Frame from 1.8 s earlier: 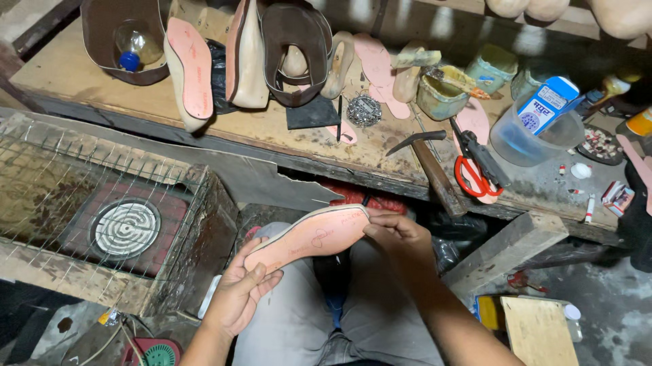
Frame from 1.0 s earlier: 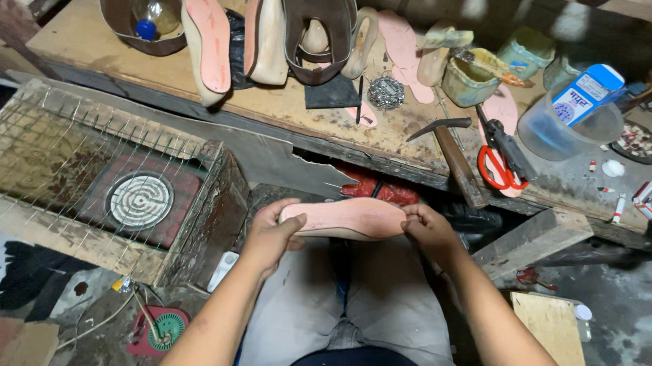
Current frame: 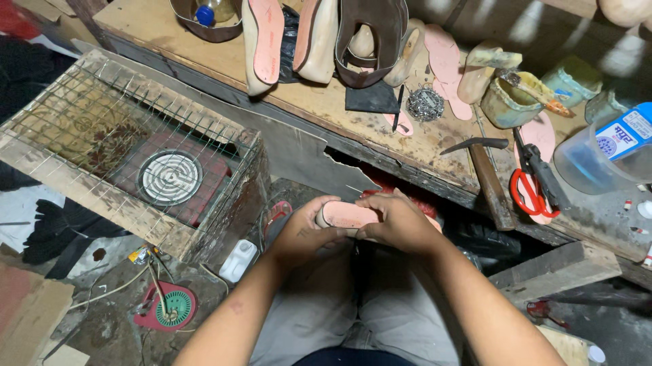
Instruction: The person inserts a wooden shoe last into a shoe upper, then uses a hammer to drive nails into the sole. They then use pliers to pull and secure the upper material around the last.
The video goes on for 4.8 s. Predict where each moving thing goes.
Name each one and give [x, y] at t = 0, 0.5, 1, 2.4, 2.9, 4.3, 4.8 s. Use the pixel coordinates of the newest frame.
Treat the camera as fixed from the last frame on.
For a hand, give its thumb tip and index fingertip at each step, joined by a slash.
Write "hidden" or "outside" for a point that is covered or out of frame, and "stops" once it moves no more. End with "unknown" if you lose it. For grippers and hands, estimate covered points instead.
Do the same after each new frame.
wooden shoe last with pink insole: [375, 219] [377, 220] [376, 214] [398, 206] [396, 207] [384, 236] [378, 234]
left hand: [342, 233]/[340, 202] [348, 236]/[348, 205] [342, 227]/[343, 196] [358, 220]/[356, 187] [356, 220]/[354, 188] [349, 248]/[351, 219] [347, 243]/[350, 217]
right hand: [361, 238]/[359, 208] [361, 238]/[358, 209] [378, 198]/[384, 156] [459, 106]/[461, 105] [455, 106]/[459, 106] [424, 177]/[418, 167] [410, 182]/[405, 175]

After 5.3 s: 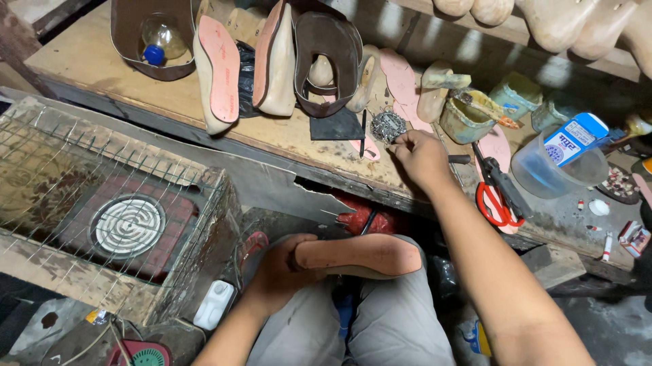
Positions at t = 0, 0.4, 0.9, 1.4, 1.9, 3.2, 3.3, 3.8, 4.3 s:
wooden shoe last with pink insole: [359, 256] [357, 242] [358, 250] [365, 257] [357, 283] [347, 305] [345, 304] [349, 295] [355, 293]
left hand: [319, 277]/[316, 241] [318, 264]/[313, 227] [319, 271]/[312, 232] [330, 276]/[325, 241] [325, 297]/[328, 270] [310, 327]/[315, 286] [308, 327]/[314, 285] [308, 310]/[310, 289] [318, 312]/[323, 278]
right hand: [397, 146]/[400, 141] [376, 140]/[369, 135] [382, 145]/[386, 138] [404, 152]/[400, 149] [330, 265]/[323, 255] [299, 303]/[302, 299] [296, 304]/[299, 299] [287, 293]/[297, 285] [303, 288]/[298, 281]

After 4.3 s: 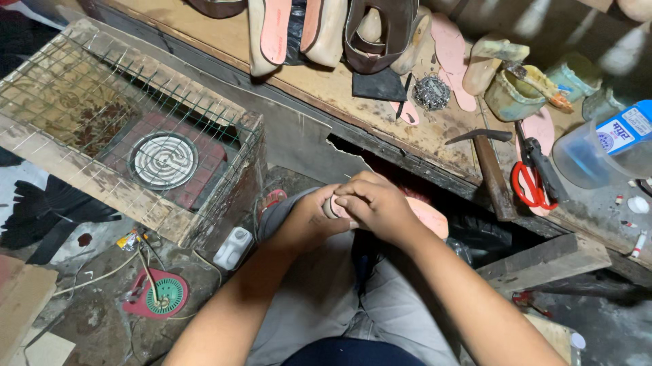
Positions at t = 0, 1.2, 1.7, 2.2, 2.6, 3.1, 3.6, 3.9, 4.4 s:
hammer with wooden handle: [490, 169] [487, 166] [385, 211] [381, 211] [370, 196] [378, 187] [362, 203] [363, 203] [401, 193]
right hand: [343, 201]/[340, 195] [485, 189]/[511, 160] [401, 236]/[396, 218] [393, 237]/[390, 211] [392, 229]/[391, 188] [395, 222]/[397, 181] [391, 230]/[388, 188] [394, 230]/[393, 189] [413, 226]/[417, 187]

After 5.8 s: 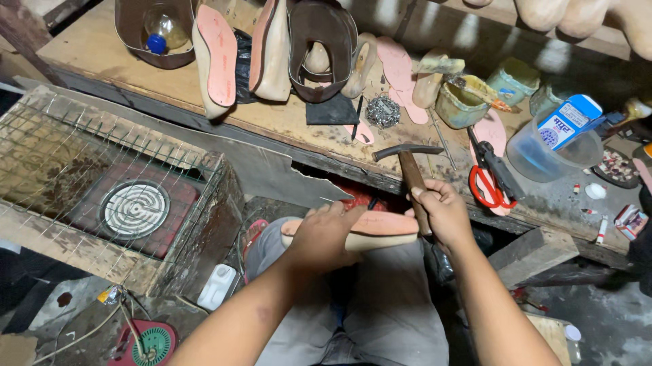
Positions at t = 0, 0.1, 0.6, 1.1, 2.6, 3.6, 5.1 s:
wooden shoe last with pink insole: [354, 230] [360, 236] [339, 289] [337, 309] [343, 306] [332, 226] [337, 214]
hammer with wooden handle: [414, 183] [414, 182] [412, 184] [412, 184] [412, 184] [412, 184] [484, 159]
left hand: [358, 260]/[364, 207] [366, 265]/[369, 212] [332, 290]/[356, 284] [311, 275]/[359, 287] [336, 304]/[363, 292] [357, 257]/[360, 210] [376, 242]/[384, 219]
right hand: [416, 188]/[418, 181] [418, 187]/[419, 181] [377, 232]/[366, 208] [359, 261]/[339, 238] [364, 262]/[353, 243] [387, 251]/[387, 233] [479, 159]/[503, 148]

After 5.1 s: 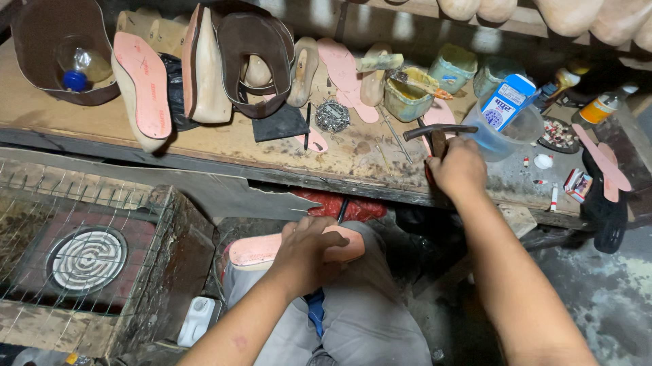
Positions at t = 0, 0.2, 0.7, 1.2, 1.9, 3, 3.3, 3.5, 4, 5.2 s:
wooden shoe last with pink insole: [295, 248] [299, 244] [302, 234] [305, 240] [303, 259] [299, 259] [301, 263] [300, 260] [301, 262] [308, 256]
hammer with wooden handle: [440, 155] [442, 152] [446, 160] [446, 160] [446, 160] [446, 160] [446, 160] [446, 160] [446, 160] [394, 261]
small metal nail: hidden hidden hidden hidden [392, 134] [353, 240] [351, 243] [351, 242] [348, 252] hidden
left hand: [340, 270]/[344, 245] [344, 265]/[346, 240] [340, 254]/[347, 230] [350, 264]/[350, 236] [348, 264]/[349, 255] [344, 260]/[339, 243] [348, 265]/[345, 250] [346, 261]/[344, 248] [349, 259]/[347, 253] [354, 255]/[351, 255]
right hand: [432, 161]/[452, 147] [424, 152]/[435, 137] [382, 146]/[376, 137] [391, 153]/[391, 149] [396, 137]/[398, 133] [362, 245]/[361, 242] [358, 252]/[357, 248] [358, 253]/[357, 248] [363, 263]/[353, 255] [402, 294]/[409, 250]

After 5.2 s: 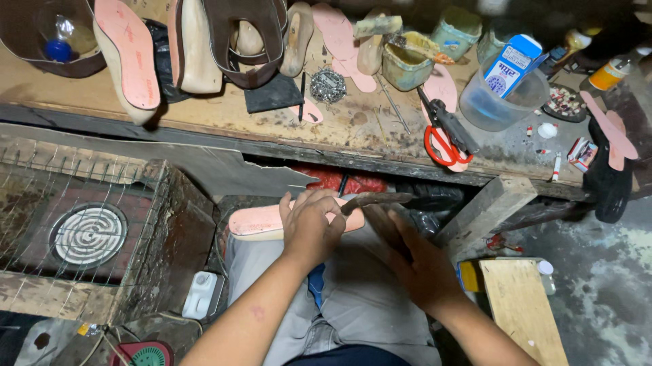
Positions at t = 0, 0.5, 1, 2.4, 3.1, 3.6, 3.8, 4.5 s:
wooden shoe last with pink insole: [296, 220] [296, 228] [292, 232] [284, 221] [278, 228] [237, 153] [238, 144] [295, 220]
hammer with wooden handle: [385, 228] [392, 234] [389, 237] [396, 151] [399, 134] stops
left hand: [342, 218]/[339, 219] [348, 236]/[339, 221] [344, 257]/[338, 216] [313, 232]/[309, 188] [260, 202]/[281, 168] [143, 165]/[191, 159] [141, 167]/[182, 157] [245, 241]/[238, 210]
right hand: [388, 254]/[395, 211] [389, 260]/[402, 220] [385, 267]/[396, 224] [403, 175]/[406, 147] [283, 180]/[275, 155] [291, 85]/[283, 92] [300, 93]/[293, 100] [348, 198]/[353, 198]

